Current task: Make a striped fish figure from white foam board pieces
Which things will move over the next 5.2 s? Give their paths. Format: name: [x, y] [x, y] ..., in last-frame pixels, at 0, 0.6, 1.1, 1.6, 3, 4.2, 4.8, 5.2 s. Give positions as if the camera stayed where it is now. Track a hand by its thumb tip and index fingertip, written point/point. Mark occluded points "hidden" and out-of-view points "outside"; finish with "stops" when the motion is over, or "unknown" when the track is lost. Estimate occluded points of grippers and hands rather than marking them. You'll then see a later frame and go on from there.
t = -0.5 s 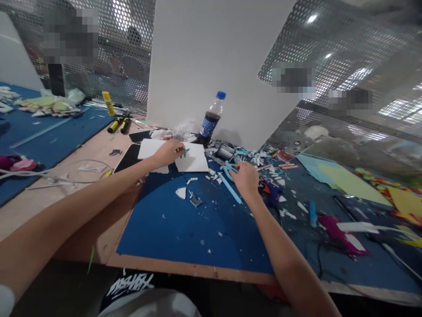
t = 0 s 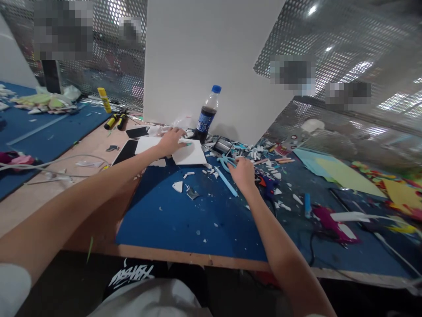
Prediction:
blue hot glue gun: [267, 185] [267, 185] [267, 185] [267, 184] [214, 173] stops
left hand: [185, 143]/[185, 136] [180, 194]/[174, 180] [180, 189]/[175, 182] [181, 189]/[175, 183] [182, 187]/[173, 180] stops
right hand: [229, 163]/[235, 162] [188, 196]/[196, 186] [229, 166]/[242, 167] [258, 177]/[264, 183] [213, 181]/[218, 175] [217, 181]/[218, 174] stops

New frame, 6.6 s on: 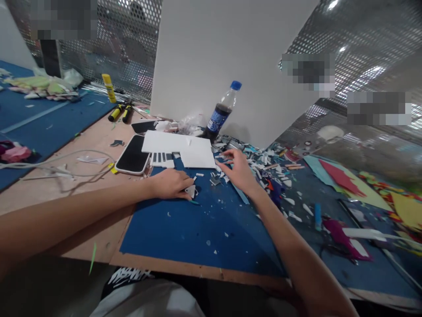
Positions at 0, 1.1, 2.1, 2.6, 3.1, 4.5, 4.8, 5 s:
left hand: [192, 198]/[186, 186] [188, 166]/[182, 147] [199, 186]/[192, 191] [201, 181]/[192, 187] [192, 197]/[188, 178] [193, 181]/[189, 187] [196, 185]/[192, 192] [200, 187]/[187, 196]
right hand: [218, 161]/[223, 155] [222, 144]/[217, 148] [205, 196]/[217, 203] [209, 164]/[204, 194] [214, 169]/[216, 185] [204, 179]/[205, 196] [204, 183]/[203, 193] [205, 183]/[204, 194]

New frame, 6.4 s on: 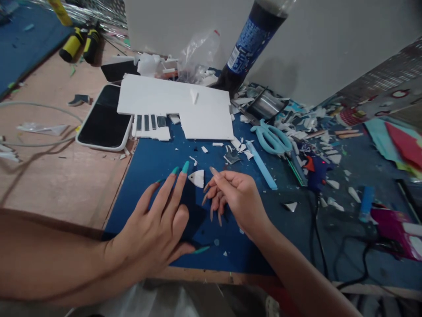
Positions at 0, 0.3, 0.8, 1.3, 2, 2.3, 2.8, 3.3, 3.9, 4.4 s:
left hand: [200, 238]/[178, 215] [205, 239]/[182, 214] [216, 253]/[190, 213] [217, 252]/[189, 211] [213, 249]/[188, 211] [211, 246]/[189, 210] [215, 243]/[189, 209] [218, 244]/[189, 208] [213, 240]/[191, 204] [208, 239]/[193, 198]
right hand: [209, 168]/[210, 188] [208, 169]/[208, 189] [209, 170]/[209, 188] [209, 171]/[209, 189] [212, 176]/[223, 193] [213, 176]/[218, 192] [213, 177]/[214, 187] [217, 173]/[235, 163] [216, 173]/[228, 156] unknown

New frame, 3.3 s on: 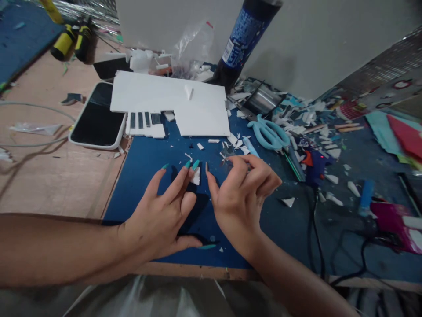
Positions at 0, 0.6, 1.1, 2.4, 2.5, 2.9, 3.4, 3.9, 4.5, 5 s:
left hand: [212, 240]/[185, 205] [209, 236]/[187, 201] [204, 235]/[189, 195] [201, 225]/[189, 203] [202, 226]/[189, 205] [201, 227]/[189, 204] [195, 231]/[184, 206] [194, 228]/[184, 204] [189, 218]/[183, 207] [185, 208]/[185, 195]
right hand: [212, 170]/[230, 159] [211, 169]/[224, 152] unknown

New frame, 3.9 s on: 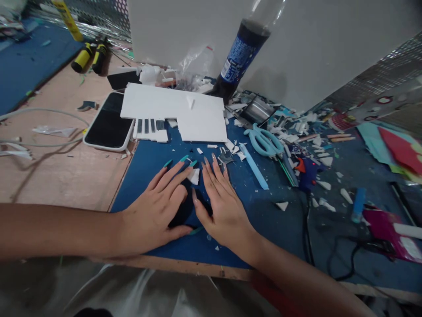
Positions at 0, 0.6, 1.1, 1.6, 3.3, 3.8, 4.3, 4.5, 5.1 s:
white foam board sheet with gray stripes: [175, 112] [175, 112] [175, 112] [175, 112] [222, 99] [224, 100] [226, 100] [226, 99] [248, 81]
narrow gray and white foam strip: hidden hidden hidden hidden hidden hidden [178, 132] [177, 134] [180, 121]
left hand: [192, 226]/[183, 203] [188, 216]/[182, 204] [184, 206]/[185, 194] [186, 191]/[180, 183] [160, 98]/[151, 102] [179, 107]/[176, 121] [181, 107]/[175, 126] [182, 106]/[175, 127] [177, 102]/[173, 122]
right hand: [196, 198]/[202, 162] [200, 191]/[211, 156] [201, 190]/[210, 159] [209, 193]/[208, 167] [266, 115]/[260, 121] [267, 117]/[261, 123] unknown

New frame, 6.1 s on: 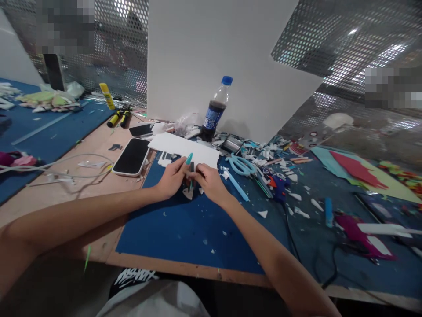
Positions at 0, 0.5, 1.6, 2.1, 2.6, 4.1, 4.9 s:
narrow gray and white foam strip: [190, 174] [190, 170] [191, 170] [191, 170] [189, 171] [188, 174] [198, 168]
left hand: [192, 161]/[187, 172] [192, 160]/[189, 171] [189, 161]/[183, 170] [190, 161]/[185, 170] [185, 157]/[181, 168] [189, 158]/[183, 168] [185, 156]/[184, 159]
right hand: [189, 170]/[199, 178] [193, 166]/[195, 179] [194, 164]/[198, 179] [194, 162]/[198, 179] [216, 153]/[212, 170] [189, 167]/[192, 177] [198, 159]/[196, 171]

